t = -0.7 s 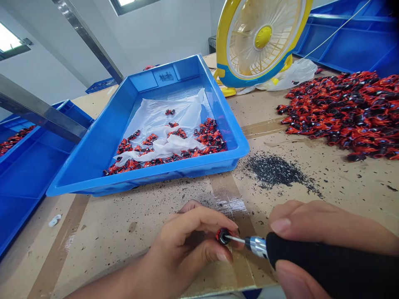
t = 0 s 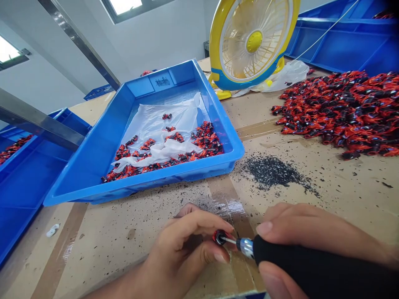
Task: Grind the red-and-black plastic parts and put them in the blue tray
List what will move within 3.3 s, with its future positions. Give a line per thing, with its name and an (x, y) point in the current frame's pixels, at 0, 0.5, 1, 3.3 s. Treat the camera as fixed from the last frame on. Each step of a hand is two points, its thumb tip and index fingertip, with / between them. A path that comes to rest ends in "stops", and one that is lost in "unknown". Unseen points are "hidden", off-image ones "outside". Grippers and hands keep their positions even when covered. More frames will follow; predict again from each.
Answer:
left hand: (231, 250)/(235, 236) (234, 253)/(235, 240) (233, 248)/(235, 237) (222, 235)/(228, 232)

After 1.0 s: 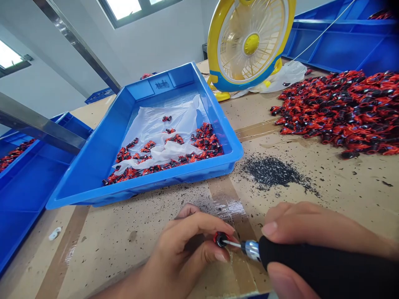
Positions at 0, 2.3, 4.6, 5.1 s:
black rotary grinder: (318, 266) hidden (268, 99) (260, 105)
left hand: (233, 249)/(235, 238) (223, 236)/(228, 233) unknown

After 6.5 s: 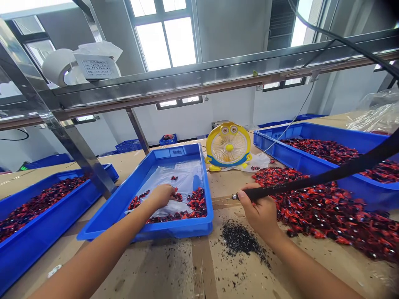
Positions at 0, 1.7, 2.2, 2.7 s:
black rotary grinder: (257, 194) hidden (242, 258) (232, 259)
left hand: (176, 198)/(176, 193) (210, 264)/(206, 253) (210, 266)/(207, 255) (213, 275)/(209, 260)

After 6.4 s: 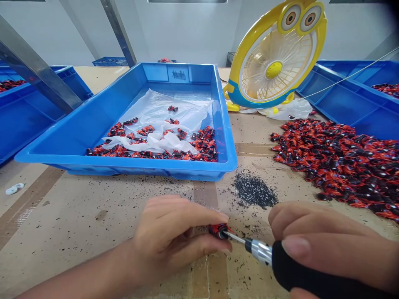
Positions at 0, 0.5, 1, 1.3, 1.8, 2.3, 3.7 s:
black rotary grinder: hidden (316, 277) (315, 278) (316, 278) (316, 278) hidden (322, 283)

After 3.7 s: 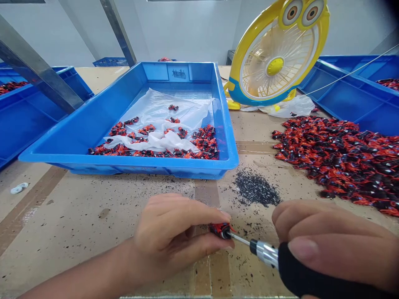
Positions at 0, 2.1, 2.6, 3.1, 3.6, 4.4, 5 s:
black rotary grinder: (324, 279) (323, 266) (317, 265) (342, 265) (357, 282) (342, 277) (323, 230)
red-and-black plastic part: (222, 230) (221, 225) (222, 224) (220, 220) (219, 218) (205, 197) hidden
left hand: (239, 251)/(227, 222) (236, 237)/(229, 218) (233, 232)/(229, 216) (234, 231)/(229, 218) (232, 229)/(227, 213) (210, 199)/(216, 190) outside
right hand: (299, 295)/(270, 248) (277, 275)/(267, 238) (283, 258)/(273, 229) (323, 296)/(298, 237) (277, 279)/(298, 229) (210, 278)/(226, 244) (303, 252)/(269, 218)

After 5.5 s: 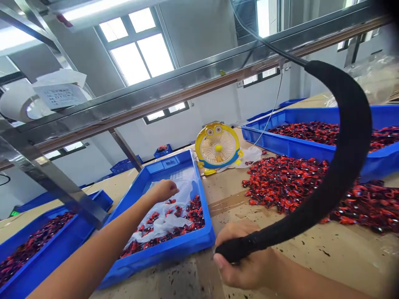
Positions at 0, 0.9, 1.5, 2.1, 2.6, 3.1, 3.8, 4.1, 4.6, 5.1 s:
black rotary grinder: (242, 247) (237, 225) (245, 241) (234, 245) (234, 274) (237, 281) (230, 288) (227, 288) outside (223, 288)
red-and-black plastic part: hidden hidden (176, 230) (187, 263) (201, 281) (204, 284) (205, 286) stops
left hand: (180, 190)/(179, 186) (173, 204)/(174, 200) (172, 227)/(185, 224) (189, 266)/(193, 256) (201, 283)/(210, 274) (205, 290)/(211, 279) (206, 290)/(212, 280) (206, 290)/(213, 283) (207, 295)/(213, 281) (206, 294)/(213, 281)
right hand: (213, 261)/(218, 250) (216, 232)/(218, 225) (218, 245)/(220, 235) (210, 251)/(214, 241) (221, 287)/(222, 262) (220, 295)/(218, 271) outside/(209, 280) outside/(205, 277) outside/(216, 277) outside/(203, 275)

